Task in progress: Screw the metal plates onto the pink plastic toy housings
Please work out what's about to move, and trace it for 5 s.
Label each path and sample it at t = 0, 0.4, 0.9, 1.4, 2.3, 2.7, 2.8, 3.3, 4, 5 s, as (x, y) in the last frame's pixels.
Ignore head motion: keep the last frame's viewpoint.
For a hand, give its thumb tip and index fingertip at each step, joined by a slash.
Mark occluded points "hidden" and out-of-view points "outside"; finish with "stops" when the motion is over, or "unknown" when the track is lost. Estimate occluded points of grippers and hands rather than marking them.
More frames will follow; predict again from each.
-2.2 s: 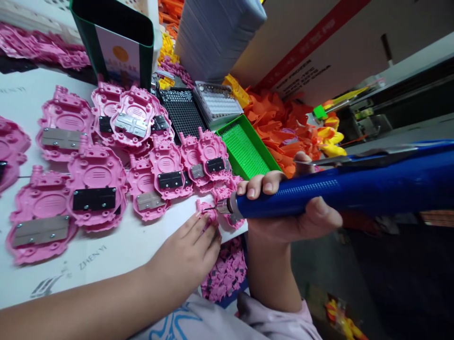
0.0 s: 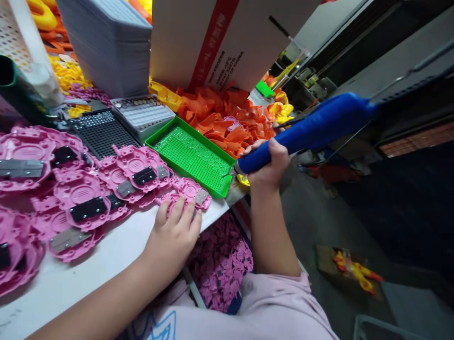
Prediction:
blue electric screwdriver: (305, 133) (286, 130) (285, 132) (280, 158) (185, 196) (178, 199) (170, 203) (173, 212) (282, 129) (303, 131)
pink toy housing with plate: (164, 222) (166, 218) (171, 228) (171, 232) (166, 242) (167, 243) (168, 243) (167, 242) (161, 235) (164, 236)
pink toy housing with black plate: (172, 200) (178, 212) stops
left hand: (195, 225)/(200, 214) (198, 231)/(202, 223) (187, 253)/(198, 243) (185, 259)/(194, 244) (189, 266)/(190, 252) (191, 268)/(192, 249) (194, 268)/(194, 251) (194, 271)/(193, 254) (178, 265)/(190, 243) (182, 266)/(190, 245)
right hand: (274, 138)/(264, 147) (261, 135)/(255, 142) (261, 139)/(256, 143) (293, 153)/(275, 131) (192, 208)/(185, 172) (189, 227)/(172, 183) (173, 228)/(167, 183) (157, 238)/(155, 197) (258, 136)/(255, 141) (277, 139)/(272, 127)

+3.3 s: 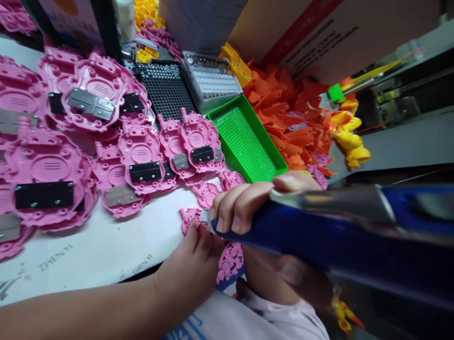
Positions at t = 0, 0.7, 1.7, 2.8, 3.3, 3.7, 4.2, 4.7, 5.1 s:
blue electric screwdriver: (333, 234) (418, 146) outside hidden hidden outside (406, 157) (408, 158) (401, 158)
left hand: (219, 262)/(219, 245) (204, 251)/(220, 233) (205, 252)/(218, 235) (218, 256)/(218, 240) (220, 265)/(221, 251) (227, 274)/(234, 265) (214, 239)/(227, 223) (213, 243)/(224, 229) (214, 243)/(223, 228)
right hand: (276, 253)/(268, 192) (367, 144)/(347, 149) (412, 157)/(400, 138) (291, 248)/(289, 190) (343, 253)/(310, 208) (417, 171)/(393, 164) (359, 153)/(348, 157) (357, 155)/(345, 158) (361, 152)/(344, 157)

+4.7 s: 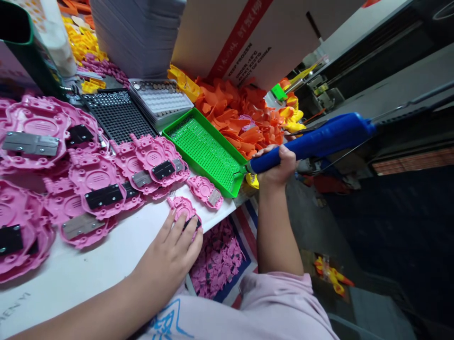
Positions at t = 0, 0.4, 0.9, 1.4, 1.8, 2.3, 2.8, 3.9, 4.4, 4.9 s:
right hand: (283, 147)/(278, 150) (285, 145)/(278, 150) (292, 144)/(283, 148) (289, 143)/(276, 150) (292, 139)/(279, 147) (289, 140)/(280, 148) stops

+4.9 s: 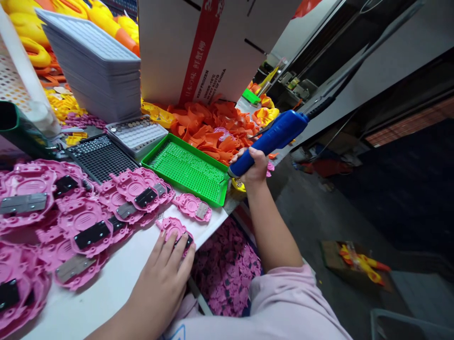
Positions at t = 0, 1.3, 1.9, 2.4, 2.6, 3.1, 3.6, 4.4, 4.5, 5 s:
blue electric screwdriver: (270, 143) (270, 144) (265, 146) (271, 145) (292, 136) (194, 185) (167, 182) (161, 190) stops
left hand: (186, 268)/(193, 248) (187, 268)/(194, 248) (189, 269)/(195, 249) (190, 271)/(195, 250) (197, 264)/(199, 236) (222, 227)/(204, 219) (184, 232)/(172, 218) (167, 258)/(155, 232) (167, 256)/(158, 231) (167, 253)/(157, 231)
right hand: (250, 148)/(247, 153) (252, 149)/(250, 145) (248, 151)/(245, 154) (255, 149)/(250, 146) (268, 148)/(256, 145) (236, 171)/(231, 180) (223, 176)/(225, 181) (228, 173)/(226, 176) stops

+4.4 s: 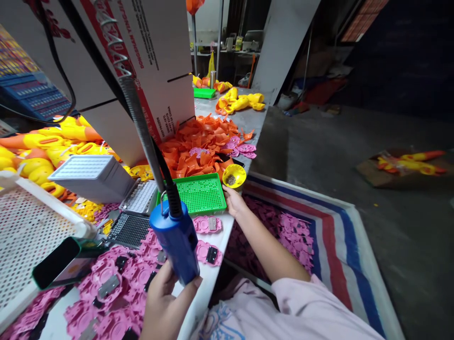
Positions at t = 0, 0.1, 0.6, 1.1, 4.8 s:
blue electric screwdriver: (176, 240) (176, 240) (175, 241) (176, 241) (225, 155)
right hand: (220, 185)/(220, 187) (219, 185)/(221, 187) (218, 187)/(222, 185) (214, 186)/(215, 187) (215, 162)/(218, 165)

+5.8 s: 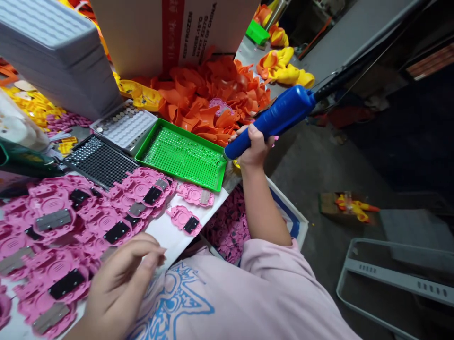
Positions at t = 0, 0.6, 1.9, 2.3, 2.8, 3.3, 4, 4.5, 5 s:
blue electric screwdriver: (271, 122) (331, 205) hidden hidden (263, 227) (228, 185) (208, 202) (261, 174) (268, 127)
left hand: (149, 255)/(157, 260) (181, 267)/(188, 249) (161, 305)/(155, 318) (164, 314)/(157, 314) (180, 268)/(183, 261) (192, 241)/(199, 231) (193, 240)/(199, 231) (192, 241)/(199, 228) (188, 244)/(197, 236)
right hand: (251, 126)/(247, 133) (371, 227)/(301, 180) unknown

